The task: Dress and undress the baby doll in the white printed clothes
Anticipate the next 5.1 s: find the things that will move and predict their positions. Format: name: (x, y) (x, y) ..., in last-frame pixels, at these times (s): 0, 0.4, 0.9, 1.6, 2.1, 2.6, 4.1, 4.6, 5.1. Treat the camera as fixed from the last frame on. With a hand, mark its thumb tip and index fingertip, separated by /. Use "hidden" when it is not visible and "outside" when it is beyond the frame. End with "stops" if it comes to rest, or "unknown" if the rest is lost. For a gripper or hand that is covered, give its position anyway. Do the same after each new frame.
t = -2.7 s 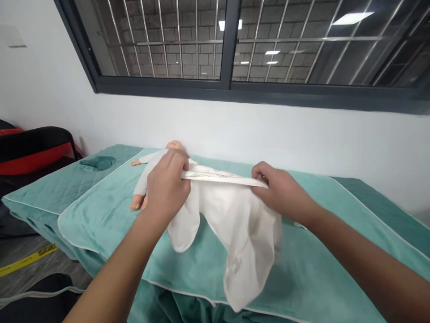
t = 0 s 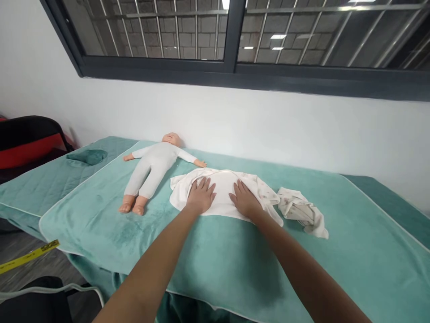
left hand: (215, 195)/(215, 185) (215, 200)/(216, 191) (211, 197)/(211, 189) (207, 194)/(207, 194) (180, 182)/(181, 179) (172, 168)/(173, 164) (211, 199)/(213, 194) stops
right hand: (231, 195)/(235, 185) (229, 217)/(227, 203) (249, 222)/(243, 223) (218, 193)/(218, 186) (214, 194)/(217, 184) (215, 194)/(215, 185) (275, 195)/(274, 194) (287, 180)/(290, 181) (288, 184)/(289, 180)

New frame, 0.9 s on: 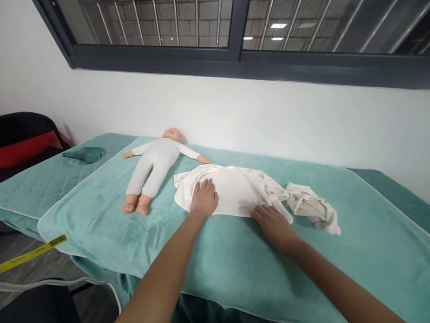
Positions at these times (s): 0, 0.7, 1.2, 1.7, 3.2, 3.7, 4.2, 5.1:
left hand: (217, 194)/(216, 186) (212, 191)/(212, 191) (184, 180)/(184, 176) (175, 165)/(176, 160) (217, 196)/(219, 191) stops
right hand: (257, 220)/(251, 220) (224, 190)/(223, 183) (220, 191)/(222, 181) (220, 191)/(220, 182) (283, 191)/(281, 190) (294, 175)/(297, 176) (295, 179)/(296, 175) (263, 185)/(259, 180)

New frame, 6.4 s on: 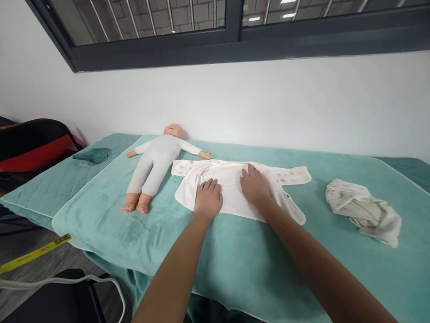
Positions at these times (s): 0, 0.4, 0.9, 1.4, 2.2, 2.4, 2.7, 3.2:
left hand: (220, 194)/(221, 189) (218, 195)/(219, 195) (217, 199)/(219, 201) (226, 186)/(227, 179) (225, 170)/(223, 164) (225, 170)/(223, 165) (225, 172)/(224, 167) (236, 195)/(232, 181)
right hand: (243, 179)/(243, 171) (228, 189)/(233, 177) (221, 200)/(224, 187) (229, 180)/(237, 170) (237, 173)/(240, 164) (237, 172)/(240, 165) (238, 173)/(240, 166) (236, 185)/(240, 175)

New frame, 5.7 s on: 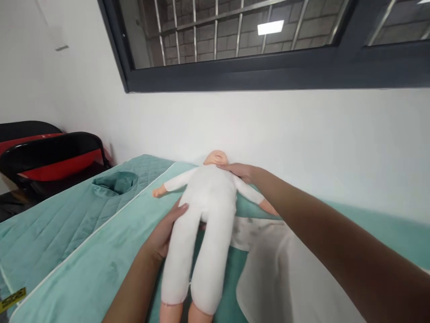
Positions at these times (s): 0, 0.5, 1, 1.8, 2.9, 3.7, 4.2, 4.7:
baby doll: (208, 197) (326, 247) (384, 307) outside (403, 320) (375, 299) (341, 293) (345, 295)
white printed baby shirt: (289, 265) (289, 265) (289, 265) (317, 307) (331, 310) (304, 294) (328, 305) (339, 311)
left hand: (190, 206)/(194, 196) (342, 299)/(295, 233) outside/(350, 276) (273, 247)/(268, 242) (286, 243)/(277, 241) (286, 251)/(284, 244) (332, 291)/(313, 264) (330, 265)/(327, 248)

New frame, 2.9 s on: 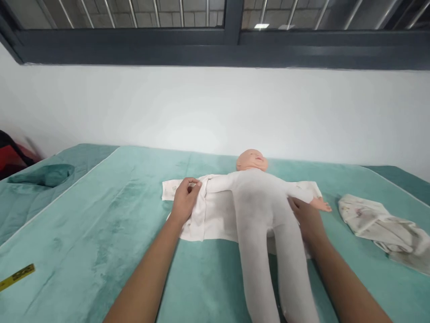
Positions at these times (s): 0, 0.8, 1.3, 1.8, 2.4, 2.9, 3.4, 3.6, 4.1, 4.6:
baby doll: (263, 206) (252, 201) (236, 204) (239, 204) (245, 206) (238, 209) (225, 210) (225, 210) (240, 209) (235, 215)
white printed baby shirt: (222, 211) (213, 210) (212, 205) (223, 209) (270, 217) (263, 220) (262, 217) (271, 216) (262, 205) (240, 199)
left hand: (201, 184)/(199, 185) (203, 189)/(204, 186) (206, 195)/(207, 188) (217, 186)/(219, 178) (263, 169)/(264, 161) (268, 180)/(276, 177) (254, 183)/(260, 186) (258, 182)/(262, 178) (268, 174)/(273, 174) (242, 178)/(239, 175)
right hand: (288, 193)/(289, 209) (261, 199)/(264, 186) (250, 198)/(248, 189) (251, 199)/(248, 191) (257, 199)/(249, 185) (277, 196)/(269, 191) (304, 185)/(307, 194) (319, 180)/(315, 190) (305, 215)/(286, 188) (275, 224)/(264, 211)

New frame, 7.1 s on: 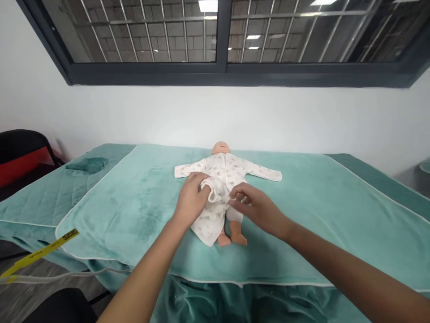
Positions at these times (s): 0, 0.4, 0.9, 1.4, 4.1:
white printed baby pants: (212, 209) (209, 207) (207, 179) (218, 205) (219, 210)
left hand: (208, 185)/(214, 181) (211, 165)/(220, 155) (204, 140)/(206, 139) (214, 128)/(211, 138) (226, 195)/(229, 194)
right hand: (232, 201)/(230, 200) (217, 187)/(215, 173) (228, 143)/(236, 145) (242, 138)/(254, 144) (238, 174)/(223, 182)

